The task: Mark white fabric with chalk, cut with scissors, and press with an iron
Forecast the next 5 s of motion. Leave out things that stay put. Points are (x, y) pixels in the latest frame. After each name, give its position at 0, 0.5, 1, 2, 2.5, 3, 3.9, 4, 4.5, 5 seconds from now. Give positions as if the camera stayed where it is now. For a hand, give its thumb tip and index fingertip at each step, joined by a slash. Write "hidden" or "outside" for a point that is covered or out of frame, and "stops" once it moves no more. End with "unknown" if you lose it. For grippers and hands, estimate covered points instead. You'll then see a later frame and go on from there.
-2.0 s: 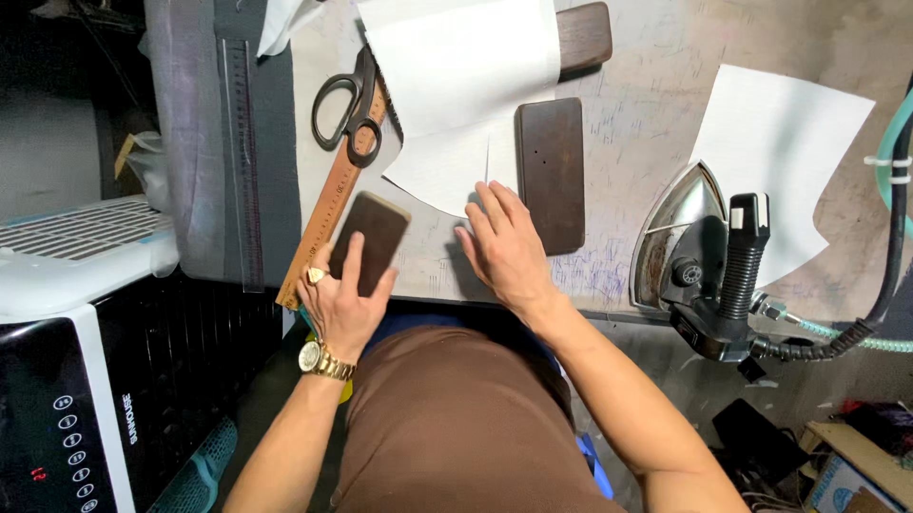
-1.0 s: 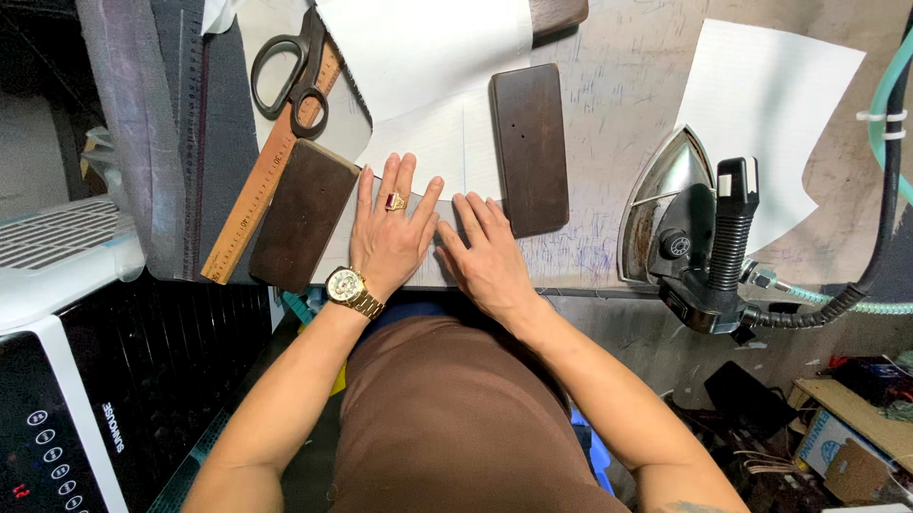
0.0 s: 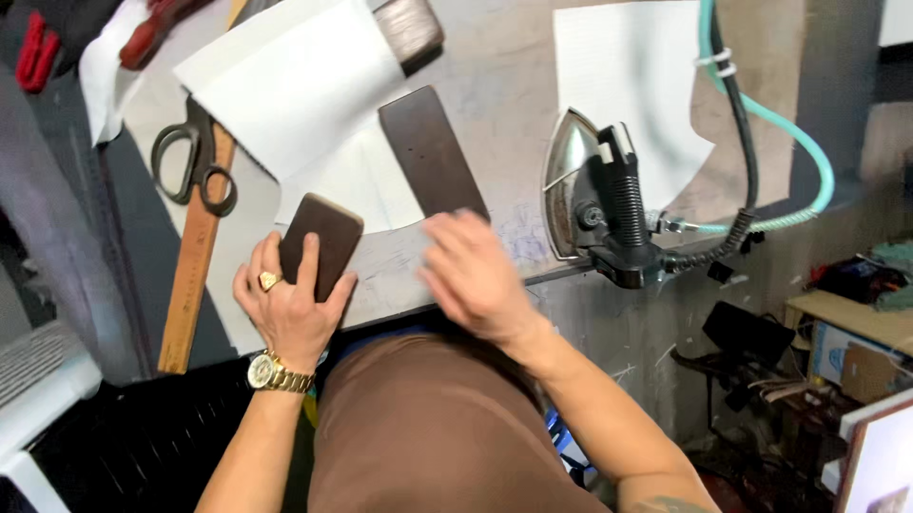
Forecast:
dark wooden block with a pale end: (317, 252) (318, 250) (317, 249) (320, 249) (321, 248) (312, 244) (320, 276) stops
steam iron with black handle: (595, 200) (565, 218) (649, 77) (577, 54) (567, 81) stops
narrow white fabric strip: hidden hidden hidden hidden hidden hidden (364, 179) (373, 191) (402, 280) (369, 253)
left hand: (354, 268)/(315, 237) (349, 267)/(315, 236) (347, 261)/(312, 231) (348, 260)/(313, 231) (341, 262)/(306, 229) (318, 259)/(291, 237) (357, 165)/(358, 173) (359, 174)/(357, 178) (363, 264)/(378, 267) (351, 243)/(353, 227)
right hand: (436, 259)/(443, 236) (571, 206)/(589, 187) (680, 2)/(692, 60) outside/(611, 45) outside outside (378, 194)/(382, 151) (387, 218)/(392, 176) (397, 243)/(378, 233) (376, 268)/(380, 251)

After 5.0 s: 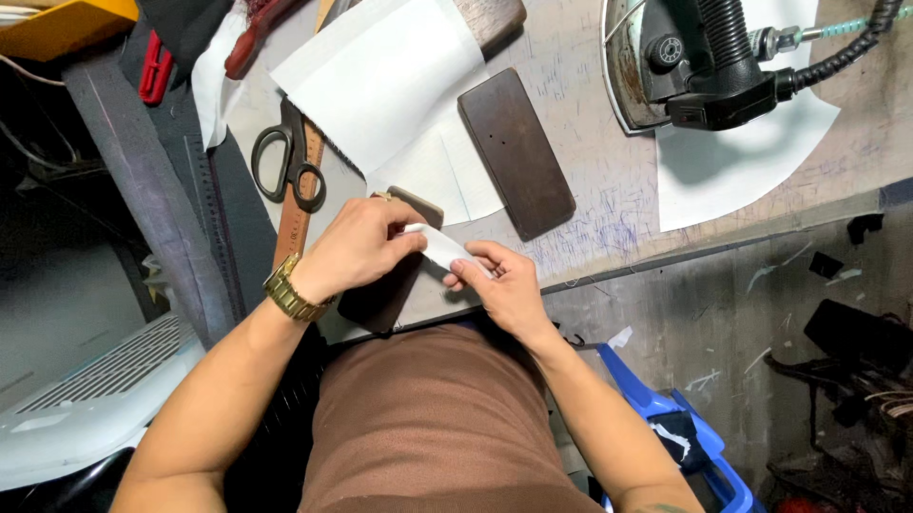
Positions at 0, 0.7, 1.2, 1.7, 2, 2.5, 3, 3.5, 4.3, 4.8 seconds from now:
dark wooden block with a pale end: (388, 278) (388, 278) (388, 278) (388, 278) (388, 278) (388, 278) (388, 278) (395, 244) stops
steam iron with black handle: (671, 54) (671, 54) (671, 54) (671, 54) (671, 54) (671, 54) (671, 54) (667, 33) (485, 262) (486, 259)
narrow white fabric strip: (444, 248) (463, 191) (462, 188) (458, 189) (456, 188) (457, 188) (456, 184) (437, 173) stops
left hand: (427, 237)/(429, 221) (446, 156)/(445, 159) (443, 152)/(438, 152) (428, 167)/(437, 162) (425, 170)/(441, 159) (423, 167)/(444, 148) (421, 167)/(445, 145) (416, 256)/(397, 229) (419, 276)/(396, 233) (418, 273)/(397, 232)
right hand: (451, 263)/(453, 245) (461, 252)/(462, 241) (454, 253)/(455, 240) (454, 254)/(456, 239) (456, 255)/(457, 240) (457, 256)/(459, 243) (464, 259)/(465, 241) outside (464, 256)/(506, 274) (462, 258)/(505, 273)

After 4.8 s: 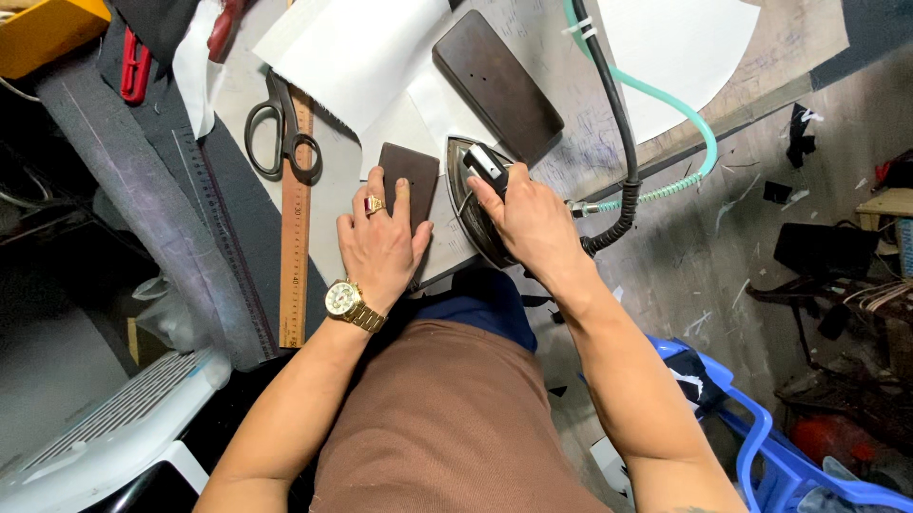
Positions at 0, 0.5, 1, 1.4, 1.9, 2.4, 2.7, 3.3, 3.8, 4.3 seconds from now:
dark wooden block with a pale end: (404, 197) (406, 198) (391, 206) (389, 203) (390, 214) (396, 212) (393, 209) (386, 209) stops
steam iron with black handle: (488, 200) (501, 229) (469, 172) (442, 132) (436, 132) (444, 116) (458, 120) (458, 120) (444, 121) (441, 118)
left hand: (427, 223)/(401, 185) (427, 225)/(400, 187) (418, 227)/(390, 192) (413, 229)/(387, 192) (413, 237)/(385, 203) (416, 234)/(388, 203) (413, 224)/(383, 201) (398, 229)/(374, 212) (410, 231)/(379, 211) (408, 228)/(377, 209)
right hand: (473, 182)/(512, 198) (491, 202)/(522, 220) (445, 142)/(491, 161) (417, 94)/(464, 114) (409, 89)/(457, 109) (479, 78)/(492, 29) outside (624, 55)/(610, 30) (419, 94)/(450, 83) (413, 90)/(441, 89)

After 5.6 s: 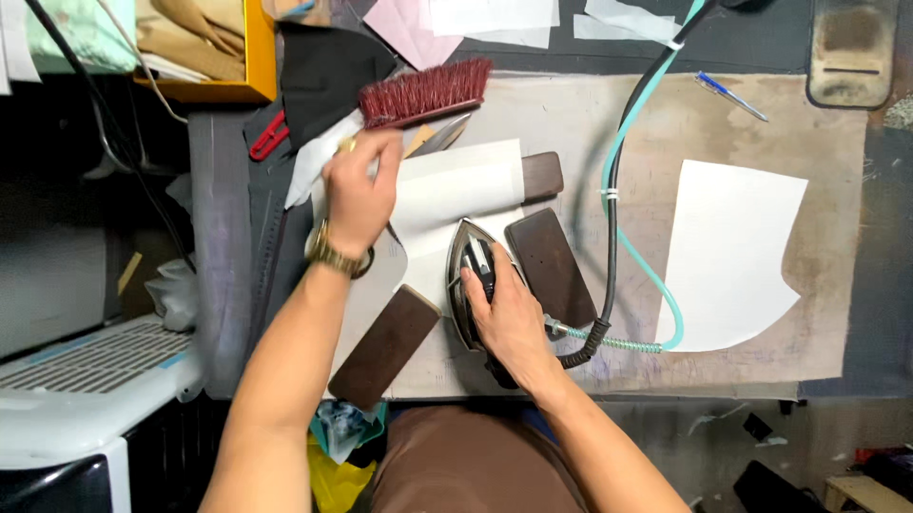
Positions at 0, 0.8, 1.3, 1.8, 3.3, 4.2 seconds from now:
thin white rectangular fabric piece: hidden (468, 226) (824, 291) (773, 285) (741, 220) (744, 213)
left hand: (387, 142)/(394, 146) (449, 215)/(459, 211) (835, 284)/(834, 274) (747, 247)/(735, 244) (702, 212)/(690, 215) (701, 214)/(691, 225)
right hand: (466, 270)/(495, 244) (527, 274)/(553, 223) (883, 276)/(824, 229) (785, 263)/(773, 252) (777, 214)/(784, 197) (770, 212)/(765, 203)

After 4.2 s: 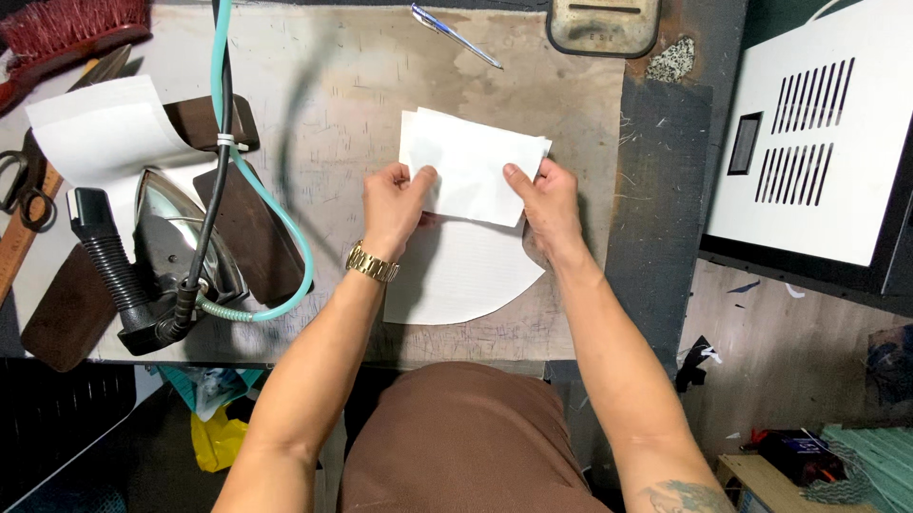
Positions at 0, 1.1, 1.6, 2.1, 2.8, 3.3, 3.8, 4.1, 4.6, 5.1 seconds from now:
dark wooden block with a pale end: (74, 306) (74, 306) (74, 306) (74, 306) (74, 306) (78, 298) (46, 286) (155, 224) (164, 245) (166, 247)
steam iron with black handle: (168, 254) (168, 254) (168, 254) (168, 254) (168, 254) (151, 247) (155, 326) (307, 354) (451, 177) (495, 138)
thin white rectangular fabric piece: (474, 170) (474, 187) (472, 186) (476, 188) (434, 197) stops
left hand: (429, 170)/(425, 183) (417, 221)/(418, 187) (417, 218)/(419, 188) (418, 220)/(422, 192) (238, 411)/(245, 393) (77, 326)/(38, 299) (72, 313)/(23, 281) (182, 258)/(121, 226) (200, 260)/(150, 234) (203, 265)/(152, 237)
right hand: (503, 168)/(511, 159) (512, 206)/(545, 185) (511, 203)/(548, 185) (515, 205)/(552, 187) (405, 275)/(424, 257) (51, 238)/(132, 210) (67, 334)/(121, 300) (243, 362)/(276, 329) (415, 175)/(458, 163) (469, 123)/(520, 108)

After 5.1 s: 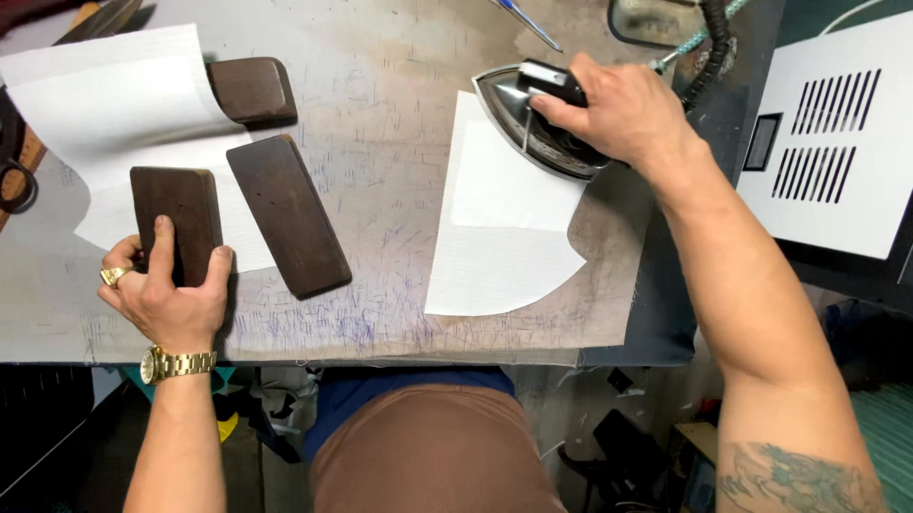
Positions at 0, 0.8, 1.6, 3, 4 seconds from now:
steam iron with black handle: (549, 120) (549, 178) (512, 177) (499, 173) (494, 147)
right hand: (539, 103)/(590, 90) (545, 154)/(583, 162) (509, 173)/(550, 157) (488, 163)/(536, 161) (480, 144)/(533, 136)

